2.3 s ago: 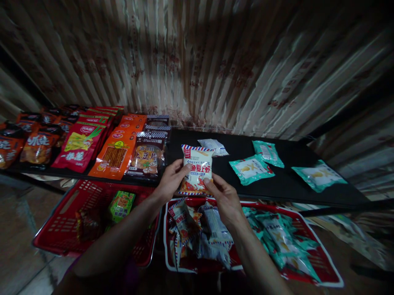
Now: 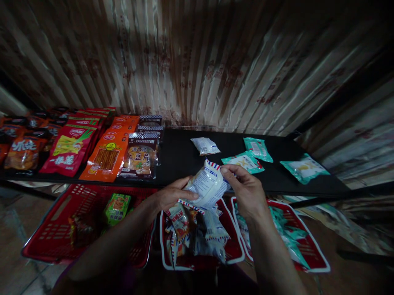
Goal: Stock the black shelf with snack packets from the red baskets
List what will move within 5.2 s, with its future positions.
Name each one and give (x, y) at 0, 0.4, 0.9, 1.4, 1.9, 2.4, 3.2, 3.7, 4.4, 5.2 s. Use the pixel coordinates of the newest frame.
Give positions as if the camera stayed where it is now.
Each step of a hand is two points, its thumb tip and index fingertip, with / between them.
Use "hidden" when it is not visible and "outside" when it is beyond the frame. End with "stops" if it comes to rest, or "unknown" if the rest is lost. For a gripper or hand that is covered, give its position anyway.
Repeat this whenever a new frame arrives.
white snack packet with striped edges: (205, 187) (206, 190) (207, 195) (209, 193) (200, 167) (190, 165) (195, 183) (190, 178) (190, 173) (201, 166)
left hand: (199, 199)/(205, 183) (200, 200)/(205, 185) (201, 205)/(206, 187) (199, 204)/(203, 195) (195, 177)/(197, 169) (188, 166)/(188, 159) (199, 185)/(197, 172) (195, 175)/(195, 169) (193, 170)/(191, 162) (186, 165)/(190, 155)
right hand: (222, 169)/(221, 169) (221, 171)/(221, 175) (219, 173)/(220, 175) (222, 172)/(223, 174) (222, 170)/(224, 161) (198, 180)/(196, 173) (211, 172)/(205, 166) (208, 175)/(207, 165) (205, 180)/(212, 163) (200, 179)/(208, 162)

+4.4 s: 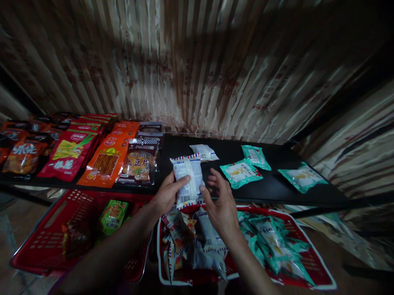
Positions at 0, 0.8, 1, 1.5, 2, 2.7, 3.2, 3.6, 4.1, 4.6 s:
white snack packet with striped edges: (188, 180) (199, 172) (201, 171) (197, 170) (188, 170) (194, 182) (205, 187) (203, 186) (198, 187) (199, 188)
left hand: (191, 177)/(190, 169) (184, 171)/(189, 162) (185, 173)/(186, 165) (191, 178)/(192, 170) (191, 178)/(187, 170) (190, 194)/(189, 177) (196, 204)/(195, 187) (191, 200)/(195, 191) (188, 199)/(192, 193) (187, 196)/(193, 200)
right hand: (203, 187)/(210, 170) (198, 186)/(206, 169) (209, 181)/(206, 171) (206, 180)/(204, 178) (197, 178)/(195, 173) (208, 174)/(208, 174) (219, 173)/(220, 175) (216, 173)/(216, 175) (209, 170)/(209, 173) (209, 171)/(211, 174)

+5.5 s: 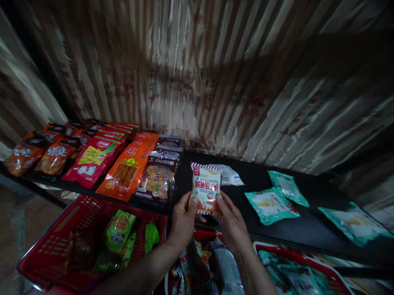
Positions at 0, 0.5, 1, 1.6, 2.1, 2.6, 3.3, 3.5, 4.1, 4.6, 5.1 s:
white snack packet with striped edges: (207, 189) (206, 184) (205, 184) (203, 180) (202, 159) (196, 150) (192, 152) stops
left hand: (198, 196)/(200, 195) (196, 194)/(195, 188) (197, 197)/(198, 188) (194, 194)/(190, 185) (193, 167)/(192, 158) (198, 167)/(196, 159) (194, 170)/(194, 161) (193, 169)/(192, 160) (195, 168)/(194, 161) (197, 179)/(202, 174) (202, 195)/(208, 193)
right hand: (217, 195)/(215, 189) (208, 199)/(212, 186) (210, 198)/(211, 187) (203, 198)/(211, 186) (206, 167)/(210, 165) (200, 159)/(202, 155) (199, 161)/(197, 158) (198, 161)/(197, 159) (197, 161)/(199, 154) (206, 163)/(205, 156) (226, 188)/(227, 172)

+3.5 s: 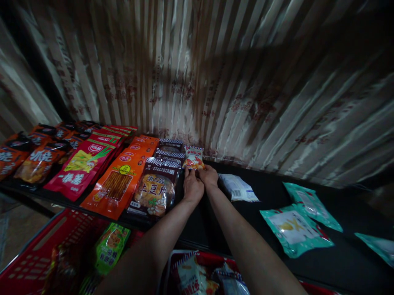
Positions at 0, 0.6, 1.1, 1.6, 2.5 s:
white snack packet with striped edges: (238, 188) (238, 188) (238, 188) (238, 188) (263, 224)
left hand: (196, 179)/(195, 168) (199, 178)/(197, 169) (201, 192)/(207, 186) (208, 214)/(214, 211) (217, 233)/(200, 199)
right hand: (201, 169)/(201, 166) (200, 169)/(203, 161) (212, 173)/(210, 163) (236, 204)/(236, 184) (287, 247)/(274, 228)

